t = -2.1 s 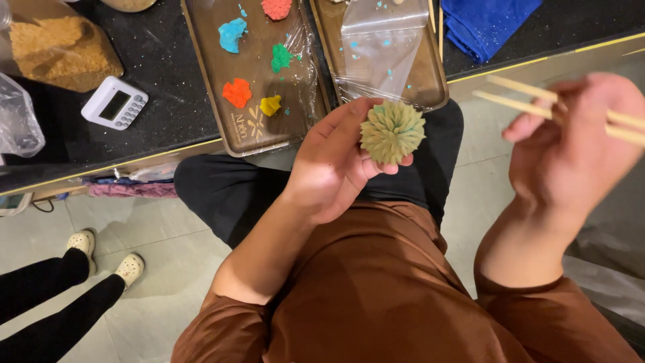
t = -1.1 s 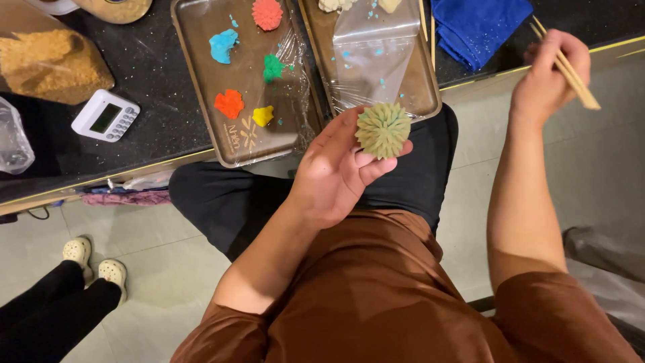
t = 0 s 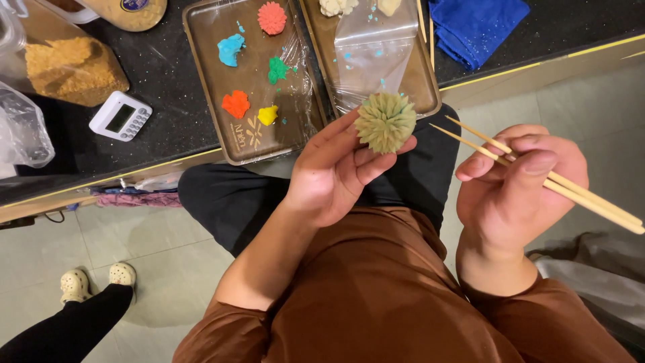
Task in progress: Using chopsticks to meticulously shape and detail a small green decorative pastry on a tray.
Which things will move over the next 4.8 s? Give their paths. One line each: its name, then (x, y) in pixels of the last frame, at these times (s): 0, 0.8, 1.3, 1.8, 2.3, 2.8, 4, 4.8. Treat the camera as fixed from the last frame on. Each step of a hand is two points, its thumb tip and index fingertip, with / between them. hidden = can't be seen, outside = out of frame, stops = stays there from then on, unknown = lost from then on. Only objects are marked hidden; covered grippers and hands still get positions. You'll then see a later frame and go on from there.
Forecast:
green flower-shaped pastry: (386, 122) (390, 135) (387, 139) (386, 144) (388, 147) (385, 142) (385, 138) (365, 129)
pair of wooden chopsticks: (538, 173) (527, 174) (525, 182) (525, 188) (527, 192) (527, 189) (525, 163) (479, 112)
left hand: (358, 129)/(382, 108) (361, 133)/(386, 113) (351, 134)/(386, 113) (353, 128)/(392, 123) (358, 130)/(399, 132) (359, 128)/(398, 132) (354, 126)/(387, 115) (336, 121)/(363, 106)
right hand: (543, 154)/(516, 147) (521, 159)/(494, 150) (509, 164)/(488, 155) (507, 173)/(491, 160) (513, 178)/(494, 164) (514, 172)/(493, 162) (507, 143)/(483, 148) (430, 94)/(427, 100)

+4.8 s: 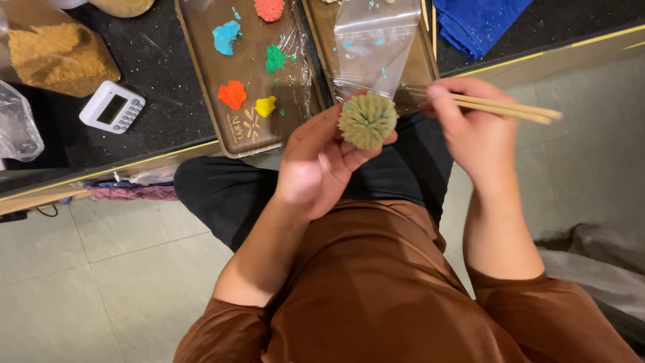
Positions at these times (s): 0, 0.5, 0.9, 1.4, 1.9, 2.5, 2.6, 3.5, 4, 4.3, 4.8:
green flower-shaped pastry: (368, 121) (424, 120) (432, 122) (434, 124) (386, 120) (376, 129) (377, 128) (381, 129) (381, 130) (388, 145) (379, 139)
pair of wooden chopsticks: (484, 104) (454, 99) (465, 107) (448, 93) (458, 65) (448, 75) (461, 76) (547, 141) (546, 148) (540, 137) (547, 138)
left hand: (338, 112)/(366, 97) (393, 112)/(419, 98) (402, 111)/(426, 102) (407, 109)/(434, 101) (359, 106)/(391, 98) (354, 115)/(389, 107) (352, 114)/(388, 106) (351, 121)/(383, 107) (349, 123)/(379, 108) (360, 132)/(386, 116) (353, 126)/(382, 115)
right hand: (433, 85)/(430, 91) (409, 102)/(407, 103) (422, 126)/(416, 124) (420, 131)/(415, 132) (412, 67)/(414, 85) (412, 75)/(419, 84) (418, 69)/(422, 78) (522, 109)/(522, 132) (538, 115)/(507, 143) (508, 105)/(492, 124) (496, 101)/(490, 132)

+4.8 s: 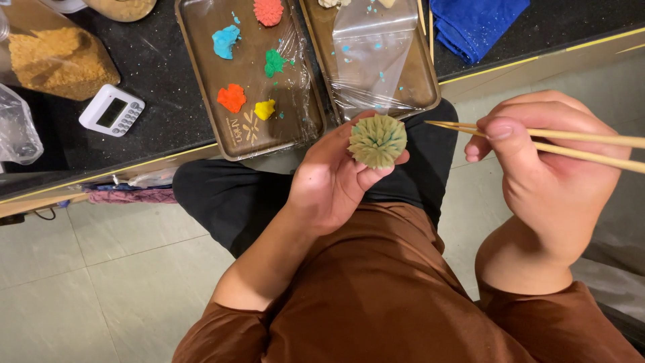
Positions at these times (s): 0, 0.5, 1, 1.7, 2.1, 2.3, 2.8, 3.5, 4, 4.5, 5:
pair of wooden chopsticks: (541, 140) (546, 142) (547, 149) (552, 156) (542, 150) (535, 139) (533, 138) (534, 140) (530, 139) (527, 148) (531, 159)
right hand: (492, 104)/(486, 134) (497, 109)/(486, 110) (527, 128)/(509, 116) (551, 126)/(533, 117) (554, 122)/(517, 126) (538, 113)/(500, 133) (530, 108)/(490, 129) (529, 108)/(491, 130) (517, 107)/(477, 137) (518, 115)/(478, 152) (530, 125)/(491, 157)

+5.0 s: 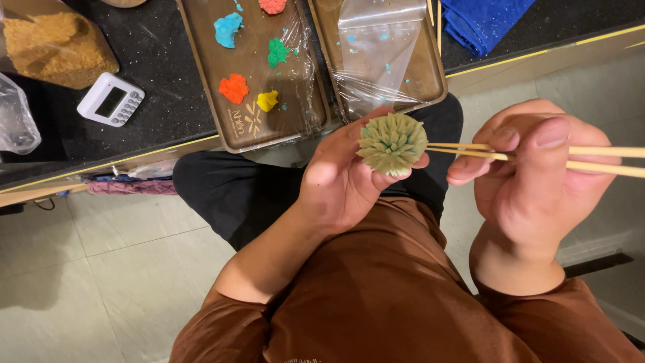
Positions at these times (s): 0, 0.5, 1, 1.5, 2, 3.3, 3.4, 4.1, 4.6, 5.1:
green flower-shaped pastry: (392, 143) (395, 140) (394, 138) (394, 136) (390, 135) (380, 123) (381, 120) (377, 123) stops
pair of wooden chopsticks: (545, 156) (549, 160) (549, 156) (548, 152) (541, 150) (544, 65) (535, 69) (541, 83) (529, 145) (524, 147)
left hand: (362, 129)/(391, 111) (362, 128)/(392, 111) (362, 131)/(392, 113) (360, 131)/(389, 110) (356, 126)/(389, 107) (350, 122)/(373, 96) (349, 118)/(375, 97) (346, 124)/(371, 96) stops
right hand: (546, 120)/(502, 153) (553, 128)/(521, 140) (543, 116)/(518, 147) (554, 110)/(502, 146) (555, 108)/(506, 146) (541, 32)/(527, 42) (534, 40)/(518, 47) (525, 44)/(516, 45) (548, 122)/(493, 119) (527, 126)/(482, 123)

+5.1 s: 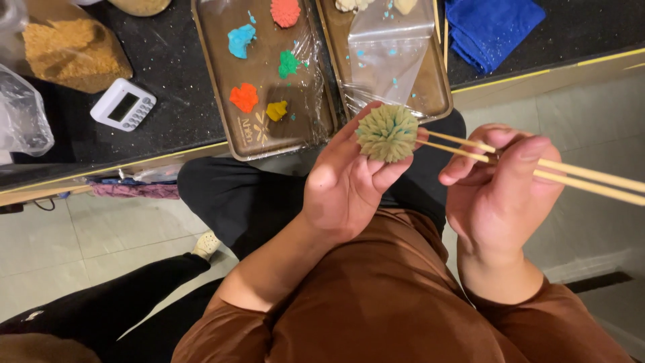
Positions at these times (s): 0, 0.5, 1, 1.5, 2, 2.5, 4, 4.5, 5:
green flower-shaped pastry: (387, 133) (385, 132) (383, 133) (382, 133) (388, 140) (388, 144) (392, 144) (386, 139) (372, 127)
pair of wooden chopsticks: (534, 165) (532, 171) (532, 183) (530, 183) (531, 175) (531, 175) (540, 183) (560, 157) (554, 71)
left hand: (360, 134)/(382, 107) (360, 132)/(382, 107) (354, 141)/(384, 109) (356, 133)/(379, 108) (338, 170)/(383, 111) (337, 172)/(384, 115) (362, 143)/(386, 115) (331, 171)/(377, 112) (345, 127)/(363, 103)
right hand: (537, 145)/(492, 140) (532, 146)/(483, 145) (533, 163)/(495, 152) (526, 157)/(486, 180) (531, 150)/(476, 170) (526, 146)/(469, 160) (549, 149)/(494, 164) (608, 129)/(517, 162) (549, 44)/(536, 54)

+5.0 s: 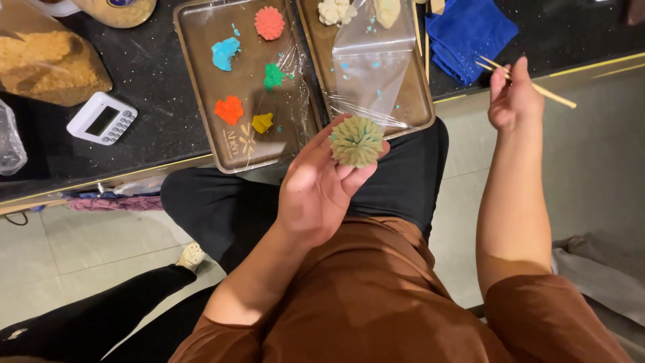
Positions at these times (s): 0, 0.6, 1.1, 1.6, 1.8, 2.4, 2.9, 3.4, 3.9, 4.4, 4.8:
green flower-shaped pastry: (356, 141) (360, 151) (363, 160) (365, 165) (366, 166) (363, 160) (357, 152) (359, 152) (361, 156) (362, 159) (364, 163)
pair of wooden chopsticks: (527, 83) (516, 64) (539, 138) (510, 203) (508, 207) (495, 204) (507, 192) (502, 187) (500, 184) (496, 188) (500, 197)
left hand: (329, 142)/(347, 117) (331, 146)/(366, 134) (335, 150)/(369, 135) (338, 156)/(367, 136) (340, 157)/(369, 136) (338, 154)/(365, 135) (331, 147)/(360, 128) (331, 147)/(361, 127) (332, 150)/(364, 129) (339, 154)/(365, 133) (341, 156)/(369, 138)
right hand: (522, 57)/(510, 66) (501, 39)/(501, 45) (551, 117)/(521, 114) (507, 187)/(472, 177) (501, 195)/(471, 180) (482, 191)/(456, 176) (496, 172)/(468, 165) (484, 167)/(456, 164) (480, 162)/(450, 169) (473, 166)/(448, 173) (475, 171)/(450, 177)

